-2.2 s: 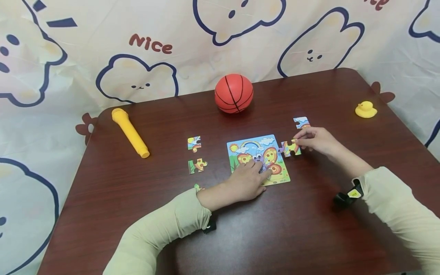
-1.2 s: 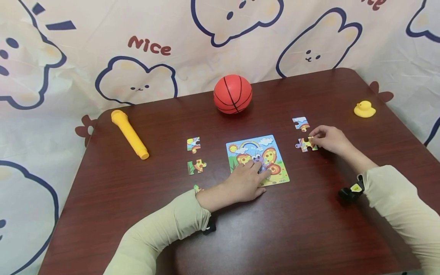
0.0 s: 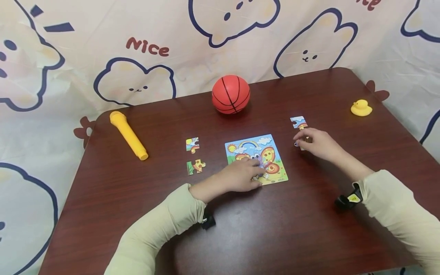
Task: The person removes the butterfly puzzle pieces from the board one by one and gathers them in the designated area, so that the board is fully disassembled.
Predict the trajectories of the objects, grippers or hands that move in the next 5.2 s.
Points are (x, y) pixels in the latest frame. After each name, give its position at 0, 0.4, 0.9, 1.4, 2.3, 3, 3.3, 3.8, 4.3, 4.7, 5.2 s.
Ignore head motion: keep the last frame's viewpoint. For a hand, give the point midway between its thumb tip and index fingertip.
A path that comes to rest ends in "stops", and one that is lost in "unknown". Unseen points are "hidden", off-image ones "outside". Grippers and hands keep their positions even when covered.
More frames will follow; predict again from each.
orange wing corner puzzle piece: (276, 172) (276, 172) (276, 172) (276, 172) (276, 172) (275, 171) (277, 168) (308, 167) (316, 169) stops
left hand: (259, 179) (259, 184) (257, 189) stops
right hand: (292, 141) (275, 159) (269, 163) (267, 163) (266, 161) (265, 159) (272, 157) (302, 156) (309, 157) stops

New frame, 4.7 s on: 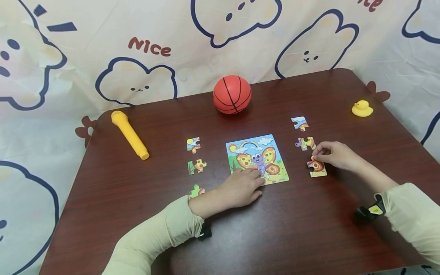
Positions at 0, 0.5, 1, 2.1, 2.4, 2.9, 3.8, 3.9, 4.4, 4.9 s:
blue rainbow puzzle piece: (250, 145) (250, 145) (250, 145) (250, 145) (250, 145) (250, 145) (251, 144) (251, 144) (251, 139) (248, 123)
left hand: (258, 189) (258, 189) (258, 188) (237, 147) (236, 148) (237, 150) (239, 149) (240, 149) (239, 140) (235, 124)
right hand: (309, 157) (308, 159) (308, 160) (264, 158) (255, 165) stops

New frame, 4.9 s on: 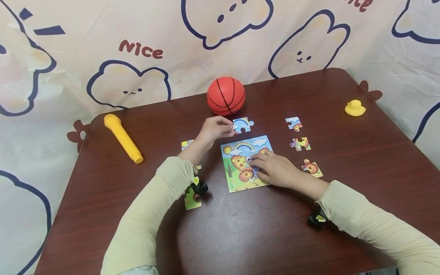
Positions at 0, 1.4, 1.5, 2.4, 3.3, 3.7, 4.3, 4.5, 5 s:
left hand: (229, 126) (225, 127) (225, 127) (236, 162) (240, 171) stops
right hand: (248, 169) (248, 169) (248, 169) (255, 166) (262, 174) stops

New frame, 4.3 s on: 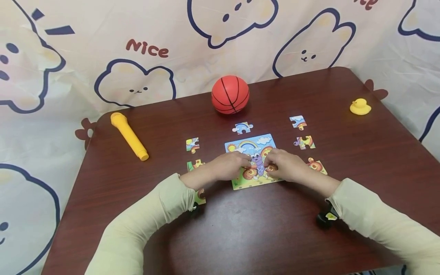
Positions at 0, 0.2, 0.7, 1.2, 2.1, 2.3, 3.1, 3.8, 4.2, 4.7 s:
butterfly tail puzzle piece: (258, 176) (259, 177) (259, 173) (265, 178) (265, 216) stops
left hand: (242, 168) (242, 169) (241, 169) (242, 168) (242, 168) (242, 168) (246, 167) (246, 166) (245, 166) (242, 155)
right hand: (263, 172) (263, 172) (265, 172) (271, 181) (273, 213) (275, 213) (269, 190) (255, 160) stops

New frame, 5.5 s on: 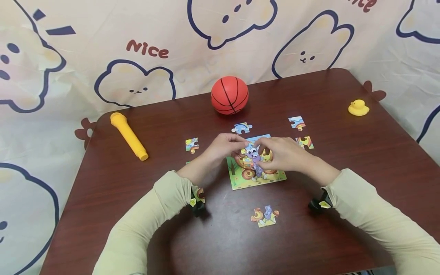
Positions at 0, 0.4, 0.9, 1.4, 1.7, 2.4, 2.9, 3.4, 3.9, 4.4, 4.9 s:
butterfly face puzzle piece: (252, 152) (250, 147) (251, 146) (251, 140) (253, 135) (272, 128) (346, 117) (371, 116) (321, 120) (258, 130) (249, 133)
left hand: (244, 145) (241, 136) (243, 134) (244, 129) (244, 130) (244, 130) (244, 137) (241, 139) (237, 140) (241, 139) (239, 143)
right hand: (252, 156) (250, 148) (251, 155) (251, 150) (254, 145) (273, 137) (350, 126) (373, 125) (323, 128) (261, 138) (251, 141)

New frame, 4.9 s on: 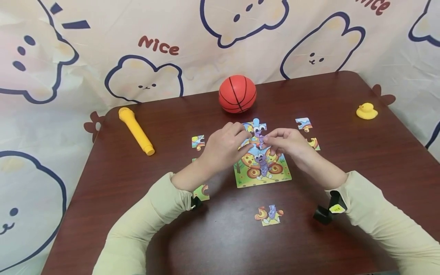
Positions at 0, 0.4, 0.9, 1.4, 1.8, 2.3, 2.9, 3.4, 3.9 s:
butterfly face puzzle piece: (257, 132) (257, 134) (263, 136) (273, 139) (319, 134) (371, 132) (396, 147) (389, 144) (387, 143)
left hand: (247, 142) (247, 143) (253, 147) (263, 148) (258, 147) (260, 149) (255, 151) stops
right hand: (259, 140) (260, 142) (265, 145) (277, 145) (322, 139) (375, 138) (400, 150) (393, 145) (389, 146)

